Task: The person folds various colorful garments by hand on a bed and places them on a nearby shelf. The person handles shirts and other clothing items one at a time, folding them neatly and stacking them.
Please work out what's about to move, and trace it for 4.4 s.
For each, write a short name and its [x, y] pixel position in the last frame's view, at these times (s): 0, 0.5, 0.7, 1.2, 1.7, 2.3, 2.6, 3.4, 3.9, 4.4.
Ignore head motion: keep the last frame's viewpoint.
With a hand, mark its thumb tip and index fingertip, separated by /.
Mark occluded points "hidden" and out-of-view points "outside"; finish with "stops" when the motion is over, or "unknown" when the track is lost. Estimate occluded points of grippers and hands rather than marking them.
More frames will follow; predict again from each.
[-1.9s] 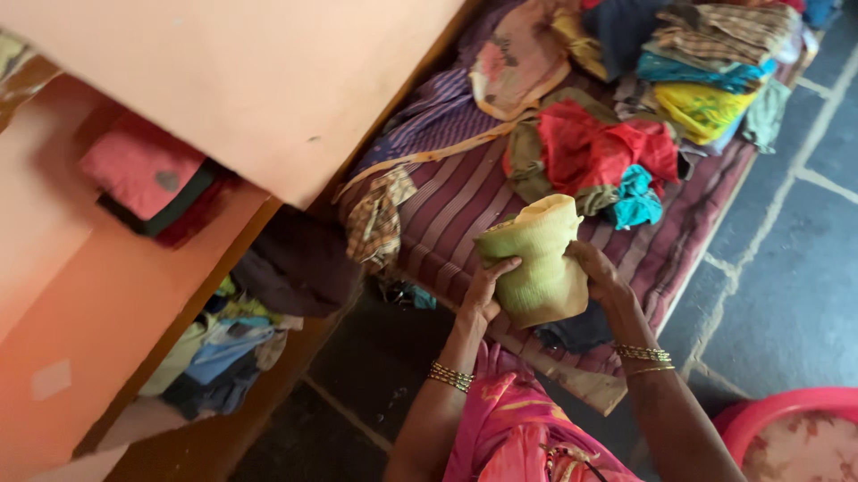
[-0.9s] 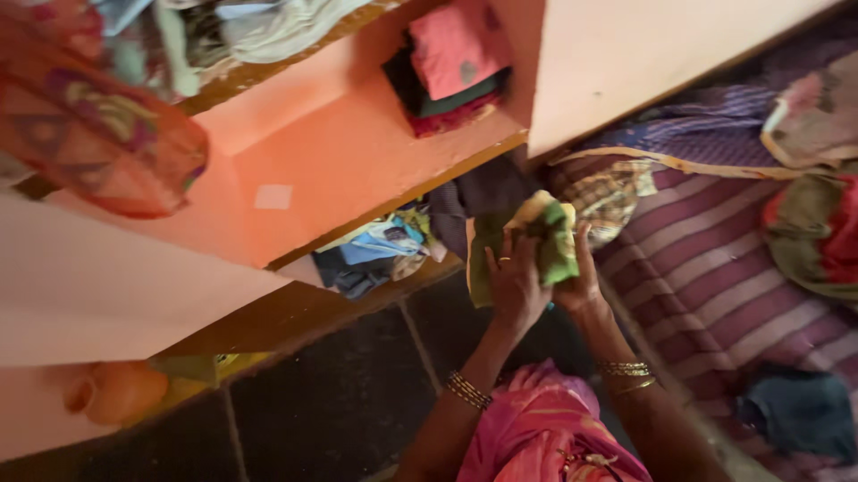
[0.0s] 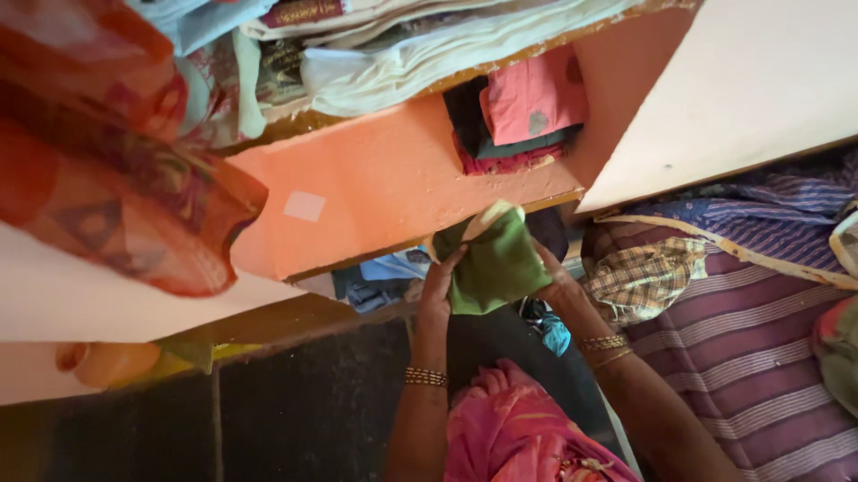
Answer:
folded green cloth: [493, 261] [431, 189] [432, 182] [441, 175] [448, 174] [416, 134] [416, 134] [416, 134] [416, 134] hidden
left hand: [463, 250]/[465, 240] [398, 184]/[405, 186] [394, 171]/[398, 165] [446, 183]/[423, 165] [462, 198]/[453, 162] [488, 205]/[477, 177] [544, 301]/[550, 274] [608, 411]/[625, 391] [635, 414]/[651, 400] [647, 396]/[663, 382]
right hand: [525, 238]/[501, 242] [508, 229]/[488, 226] [515, 254]/[500, 252] [534, 272]/[521, 266] [546, 290]/[534, 282] [570, 289]/[558, 281] [586, 311]/[575, 301] [680, 478]/[674, 464] outside [675, 473]/outside

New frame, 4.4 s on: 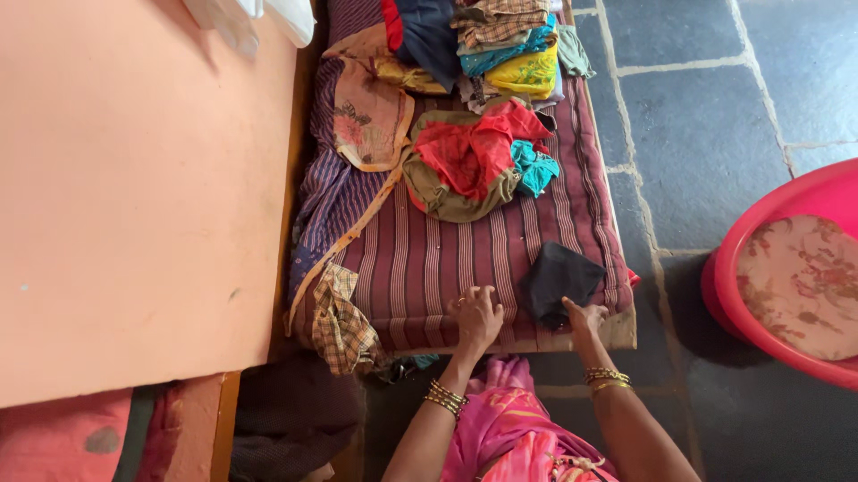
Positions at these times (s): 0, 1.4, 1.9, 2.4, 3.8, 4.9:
small black garment: [560, 283] [537, 285] [527, 276] [533, 286] stops
small turquoise garment: [534, 169] [534, 169] [534, 169] [556, 176] [522, 223] [545, 213]
left hand: [500, 305]/[490, 288] [504, 299]/[494, 295] [475, 305]/[459, 299] [482, 293]/[469, 286] [492, 221]/[489, 185] [529, 205]/[522, 181]
right hand: [560, 293]/[607, 305] [544, 292]/[539, 281] [544, 247]/[531, 221] [570, 189]/[575, 193] [588, 210]/[585, 210] [552, 202]/[544, 187]

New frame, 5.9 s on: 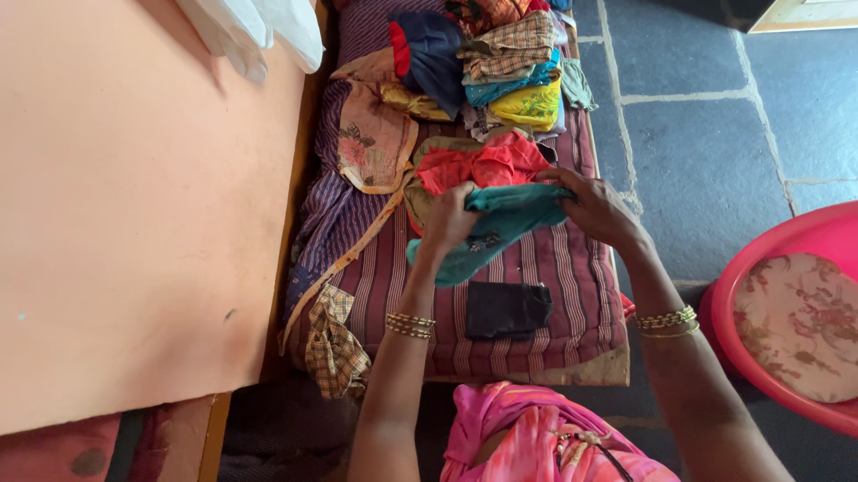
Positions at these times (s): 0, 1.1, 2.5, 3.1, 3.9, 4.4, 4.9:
small turquoise garment: [493, 225] [532, 308] [521, 317] [525, 321] [521, 328] stops
red and olive cloth bag: [476, 167] [476, 167] [476, 167] [476, 167] [476, 167] [478, 189] [475, 170]
left hand: [486, 209]/[482, 198] [576, 354]/[569, 334] [511, 324]/[495, 308] [515, 324]/[489, 307] [495, 346]/[480, 342] [487, 342]/[474, 332] [486, 274]/[465, 267]
right hand: [557, 204]/[541, 180] [599, 282]/[592, 282] [528, 330]/[529, 324] [538, 332]/[563, 308] [536, 336]/[537, 311] [518, 252]/[536, 239] [494, 274]/[498, 272]

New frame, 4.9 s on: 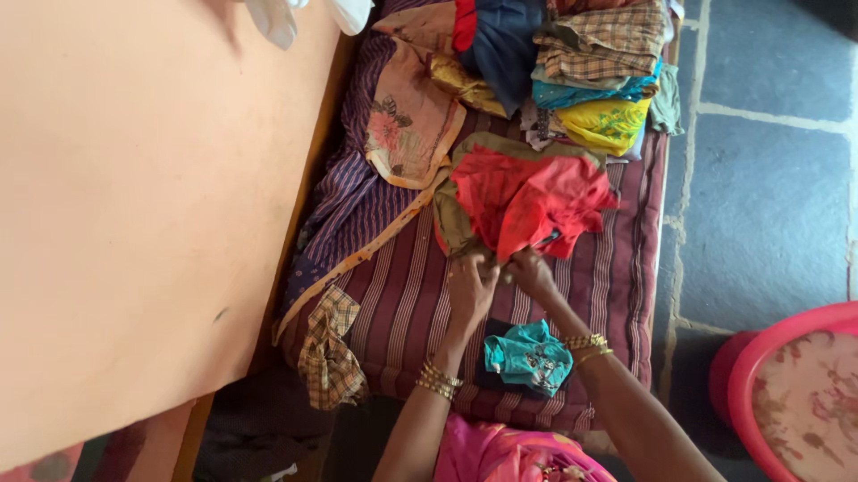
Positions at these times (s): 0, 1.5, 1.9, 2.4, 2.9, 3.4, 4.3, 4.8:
red and olive cloth bag: [523, 201] [487, 214] [490, 243] [498, 268] [511, 280] [473, 316] [285, 264] [338, 290]
left hand: [500, 270]/[479, 256] [452, 222]/[450, 221] [447, 260]/[454, 235] [398, 233]/[373, 237] [423, 215]/[427, 216] [479, 147]/[487, 134] [281, 151]/[276, 153] [431, 279]/[418, 252]
right hand: [508, 262]/[512, 259] [514, 285]/[520, 263] [565, 282]/[568, 269] [582, 310]/[590, 297] [590, 305]/[590, 296] [577, 279]/[595, 257] [579, 276]/[581, 264] [550, 272]/[559, 243]

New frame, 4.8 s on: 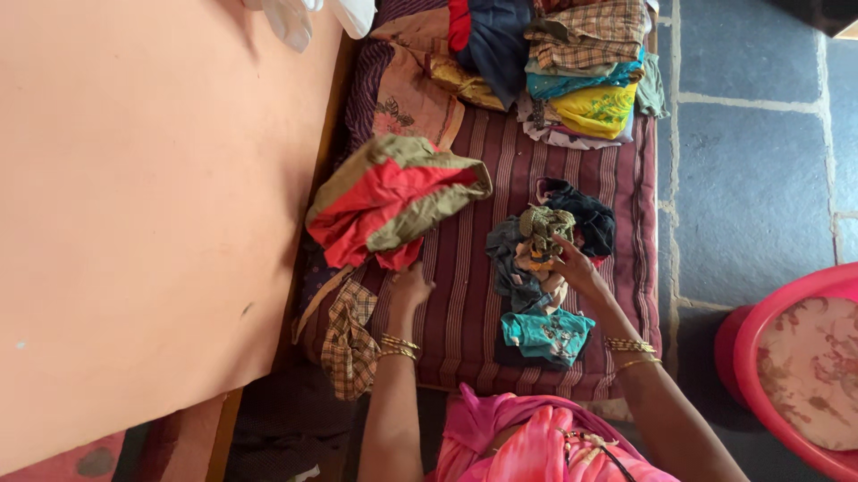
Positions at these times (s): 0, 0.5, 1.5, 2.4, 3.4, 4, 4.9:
small olive patterned garment: [546, 226] [559, 243] [560, 257] [521, 307] [528, 271] [541, 279] [560, 237]
left hand: [433, 283]/[418, 259] [483, 285]/[475, 273] [500, 231]/[504, 220] [489, 276]/[482, 259] [491, 269]/[476, 264] [508, 249]/[544, 229] [575, 243]/[538, 189]
right hand: [548, 260]/[553, 233] [579, 251]/[579, 238] [628, 240]/[617, 232] [559, 267]/[548, 257] [575, 260]/[580, 250] [598, 230]/[596, 217] [552, 254]/[556, 238]

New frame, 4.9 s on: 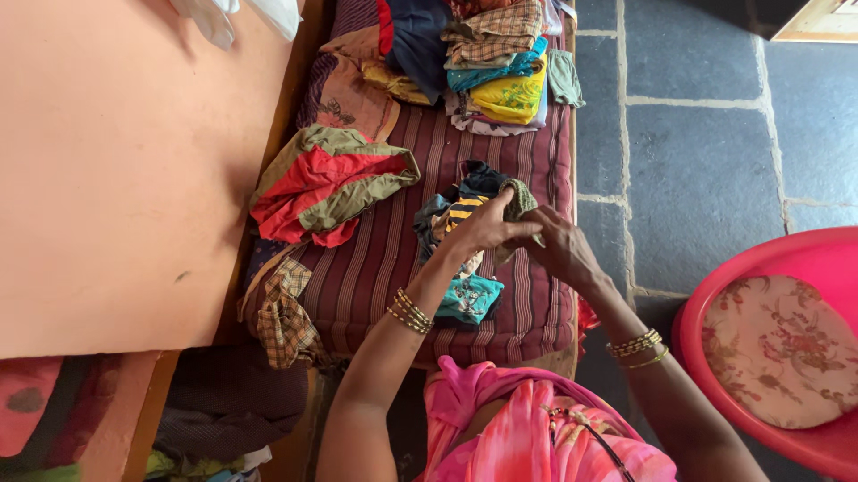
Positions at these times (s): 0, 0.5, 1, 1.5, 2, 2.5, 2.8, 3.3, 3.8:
small olive patterned garment: [520, 208] [535, 221] [517, 246] [489, 265] [457, 293] [420, 306] [404, 320] stops
yellow and black striped garment: [464, 212] [464, 212] [464, 212] [464, 212] [464, 212] [464, 212] [464, 212] [448, 232] [437, 244]
left hand: [543, 228]/[512, 186] [529, 236]/[533, 198] [478, 233]/[484, 194] [454, 275]/[444, 241] [424, 314]/[416, 285] [391, 325]/[375, 299] [383, 343]/[364, 328] [390, 319]/[379, 310] [432, 278]/[449, 288]
right hand: [522, 237]/[525, 223] [551, 234]/[558, 184] [554, 271]/[552, 258] [539, 259]/[534, 262] [502, 293]/[502, 292] [469, 307]/[467, 300] [471, 291]/[464, 275] [469, 265]/[465, 246] [499, 273]/[494, 275]

